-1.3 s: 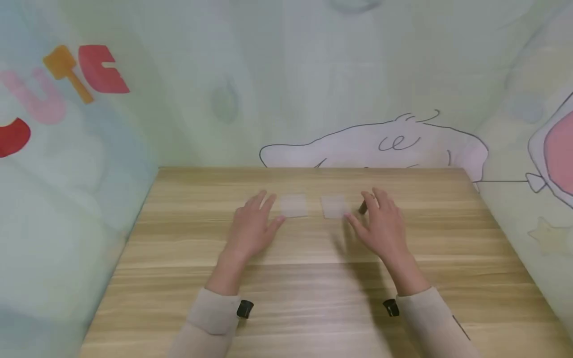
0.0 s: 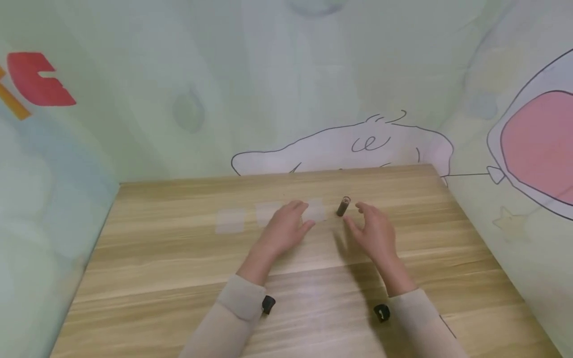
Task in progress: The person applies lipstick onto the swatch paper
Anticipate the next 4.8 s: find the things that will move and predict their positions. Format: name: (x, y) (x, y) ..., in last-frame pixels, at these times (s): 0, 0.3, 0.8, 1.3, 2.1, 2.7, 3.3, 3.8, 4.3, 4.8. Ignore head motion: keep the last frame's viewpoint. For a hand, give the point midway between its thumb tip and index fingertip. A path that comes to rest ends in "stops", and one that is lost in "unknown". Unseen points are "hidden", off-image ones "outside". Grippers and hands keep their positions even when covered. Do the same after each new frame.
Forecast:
black lipstick tube with red tip: (341, 212) (341, 212) (341, 212) (341, 212) (341, 212) (341, 212) (342, 209) (342, 209) (339, 206) (329, 206)
small dark lipstick cap: (346, 202) (346, 202) (346, 202) (346, 202) (346, 202) (346, 202) (344, 202) (344, 203) (340, 199) (326, 196)
left hand: (300, 211) (309, 213) (315, 214) (319, 211) (324, 208) (331, 206) (338, 204) (338, 205) (334, 201) (322, 198)
right hand: (339, 210) (338, 212) (339, 210) (337, 208) (336, 208) (335, 210) (334, 211) (333, 210) (327, 207) (316, 205)

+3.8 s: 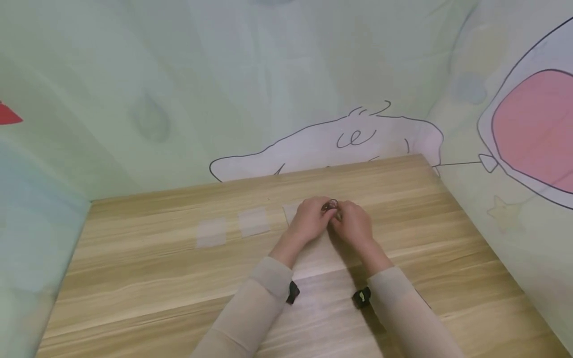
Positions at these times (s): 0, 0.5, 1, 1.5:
black lipstick tube with red tip: (330, 210) (326, 207) (315, 208) (307, 211)
small dark lipstick cap: (332, 204) (326, 200) (310, 199) (292, 203)
left hand: (325, 206) (320, 202) (305, 202) (290, 206)
right hand: (321, 211) (314, 209) (300, 209) (290, 213)

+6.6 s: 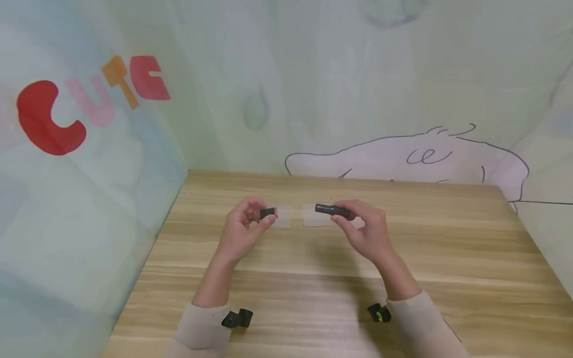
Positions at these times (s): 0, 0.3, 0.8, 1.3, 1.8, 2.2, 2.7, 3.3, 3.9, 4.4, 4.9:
black lipstick tube with red tip: (333, 210) (334, 209) (334, 209) (332, 209) (330, 210) (331, 211) (331, 212) (330, 212) (330, 212) (324, 214) (320, 214)
small dark lipstick cap: (267, 213) (266, 212) (264, 210) (253, 209) (245, 215) (244, 222) (244, 228) stops
left hand: (261, 214) (257, 217) (258, 210) (251, 209) (243, 215) (240, 222) (241, 230) (242, 231) (251, 211) (285, 218) (302, 219)
right hand: (322, 211) (323, 210) (322, 210) (321, 210) (319, 211) (320, 212) (320, 213) (320, 213) (320, 213) (313, 215) (310, 217)

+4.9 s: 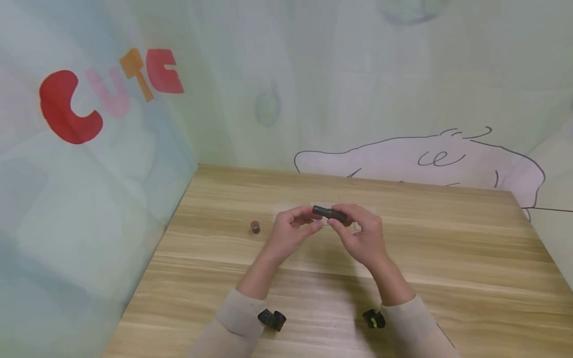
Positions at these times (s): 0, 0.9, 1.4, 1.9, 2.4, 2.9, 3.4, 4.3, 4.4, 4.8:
left hand: (311, 217) (310, 215) (307, 215) (309, 217) (310, 219) (314, 218) (304, 213) (277, 207) (275, 207) (268, 209)

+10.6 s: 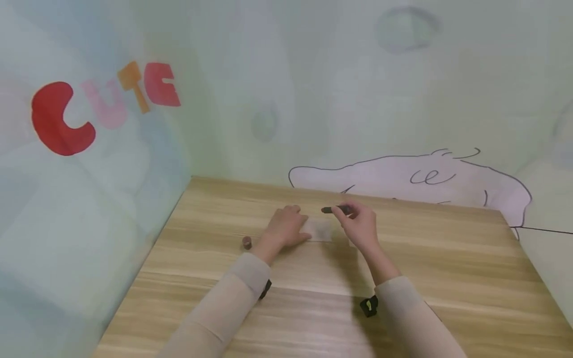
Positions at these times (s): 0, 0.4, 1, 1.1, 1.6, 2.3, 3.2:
black lipstick tube with red tip: hidden (341, 211) (337, 213) (334, 215) (324, 220) (321, 227) hidden

